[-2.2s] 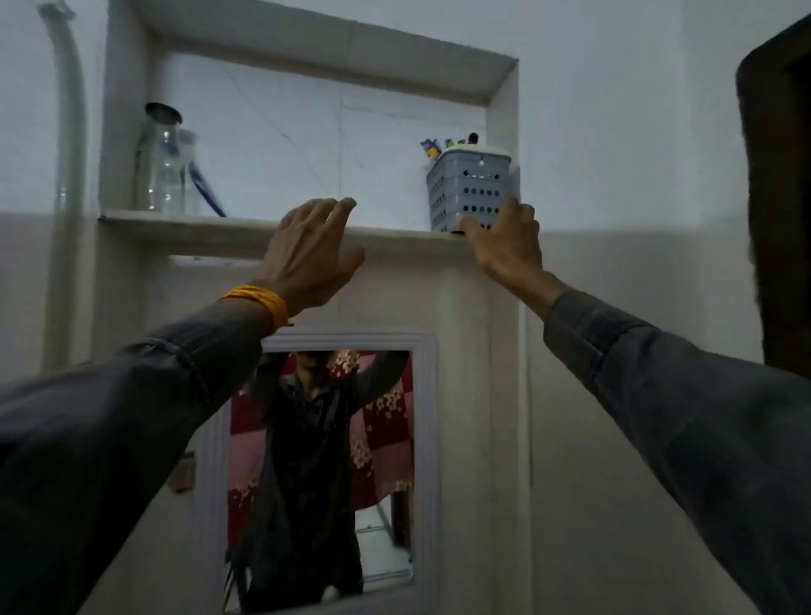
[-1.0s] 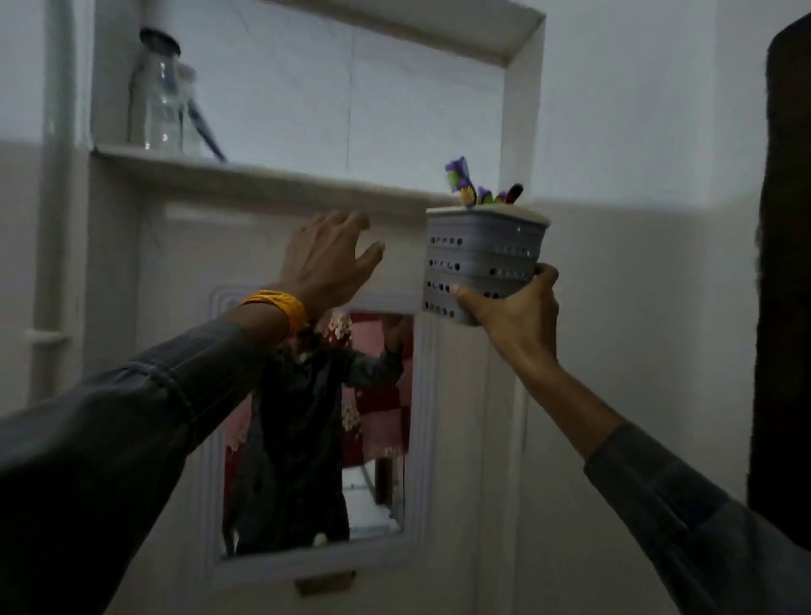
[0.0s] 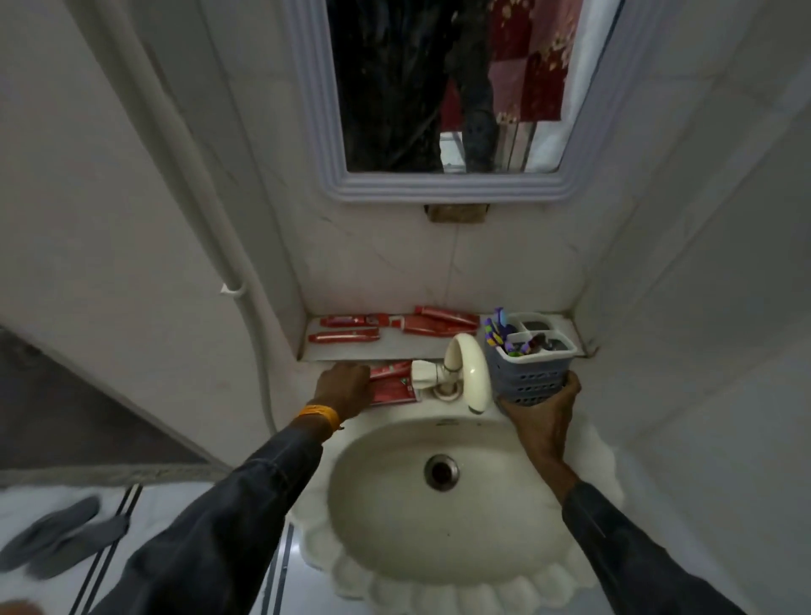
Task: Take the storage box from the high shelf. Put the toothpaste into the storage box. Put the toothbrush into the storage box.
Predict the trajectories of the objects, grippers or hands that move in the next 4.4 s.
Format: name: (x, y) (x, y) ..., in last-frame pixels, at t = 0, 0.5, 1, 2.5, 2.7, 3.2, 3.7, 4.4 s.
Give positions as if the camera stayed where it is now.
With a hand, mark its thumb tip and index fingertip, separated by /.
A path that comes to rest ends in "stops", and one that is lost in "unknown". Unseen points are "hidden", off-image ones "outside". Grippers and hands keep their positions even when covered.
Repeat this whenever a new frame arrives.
red toothpaste tube: (392, 392) (383, 390) (365, 311) (533, 330) stops
slim red toothpaste tube: (387, 370) (387, 370) (387, 370) (387, 370) (390, 369) (397, 365) (448, 266) (546, 332)
left hand: (375, 390)/(365, 385) (374, 413)/(369, 388) (387, 333)/(372, 311) (530, 319)/(521, 315) (476, 287)/(465, 291) (391, 368)/(383, 361) (442, 265)/(424, 263) (540, 307)/(538, 307)
right hand: (485, 405)/(555, 377) (475, 399)/(544, 362) (482, 412)/(529, 369) (488, 403)/(533, 365) (483, 402)/(527, 364) (484, 408)/(531, 362) (489, 406)/(525, 361) (489, 407)/(535, 364)

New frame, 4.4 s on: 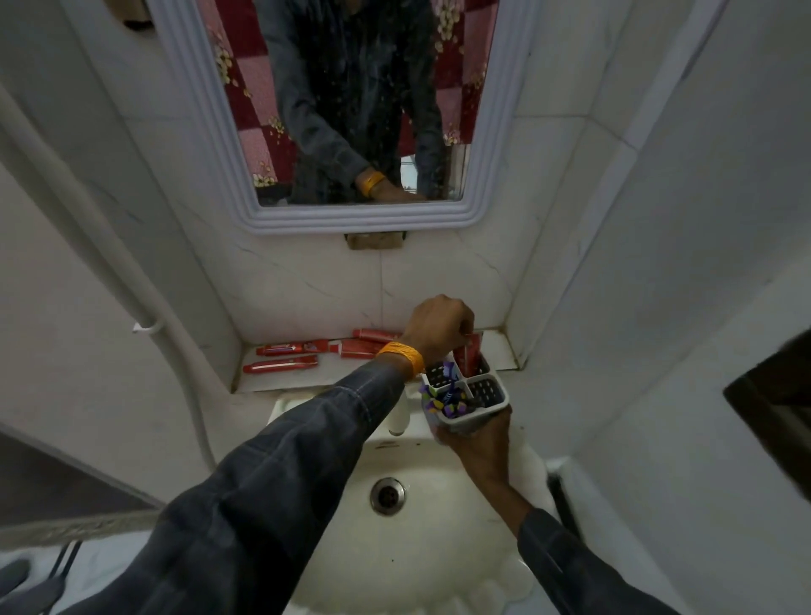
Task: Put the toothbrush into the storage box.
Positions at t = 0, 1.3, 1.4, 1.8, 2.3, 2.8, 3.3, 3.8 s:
red toothpaste tube: (360, 349) (360, 349) (360, 349) (362, 329) (413, 281) (437, 369) stops
left hand: (468, 332)/(467, 331) (363, 352)/(360, 334) (364, 357)/(362, 334) (359, 337)/(344, 329) (418, 312)/(415, 296) (438, 351)/(439, 345) (335, 342)/(335, 339) (323, 346)/(311, 331)

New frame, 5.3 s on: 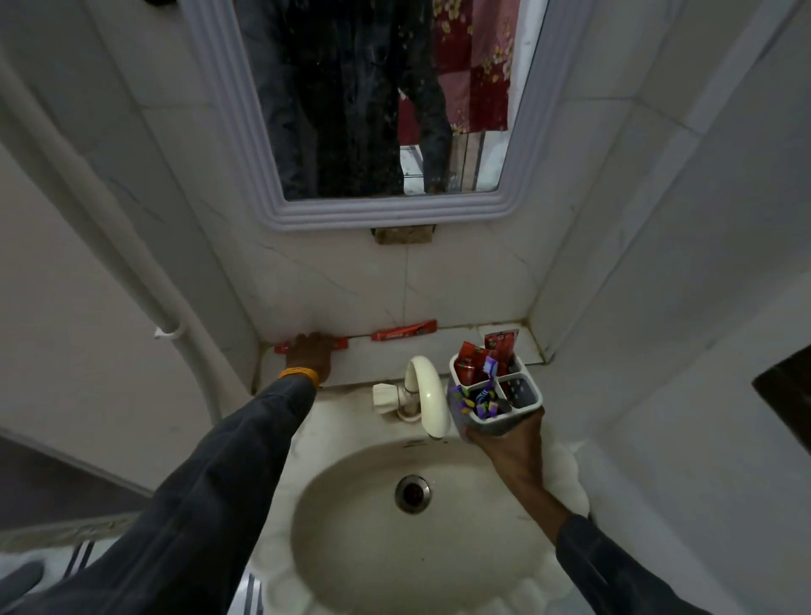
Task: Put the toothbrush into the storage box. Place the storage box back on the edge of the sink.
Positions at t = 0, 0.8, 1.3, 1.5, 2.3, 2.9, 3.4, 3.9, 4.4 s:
gray perforated storage box: (494, 392) (494, 395) (500, 404) (496, 399) (492, 393) (493, 392) (495, 402) (494, 389) (524, 320)
red toothpaste tube with label: (312, 345) (417, 287) (521, 378) (515, 389) stops
squeezed red toothpaste tube: (404, 331) (404, 331) (404, 331) (404, 331) (412, 349) (494, 298) (524, 386) stops
left hand: (324, 354)/(327, 337) (420, 282)/(413, 269) (523, 369)/(524, 362) (537, 348)/(517, 346) (392, 351)/(385, 346) (477, 287)/(481, 271) (527, 379)/(536, 359) (460, 314)/(447, 294) (472, 297)/(451, 275)
right hand: (457, 431)/(506, 384) (452, 422)/(504, 380) (454, 421)/(501, 392) (450, 426)/(504, 389) (450, 428)/(505, 386) (449, 423)/(503, 385) (455, 419)/(500, 393) (448, 419)/(511, 384) (486, 345)/(547, 326)

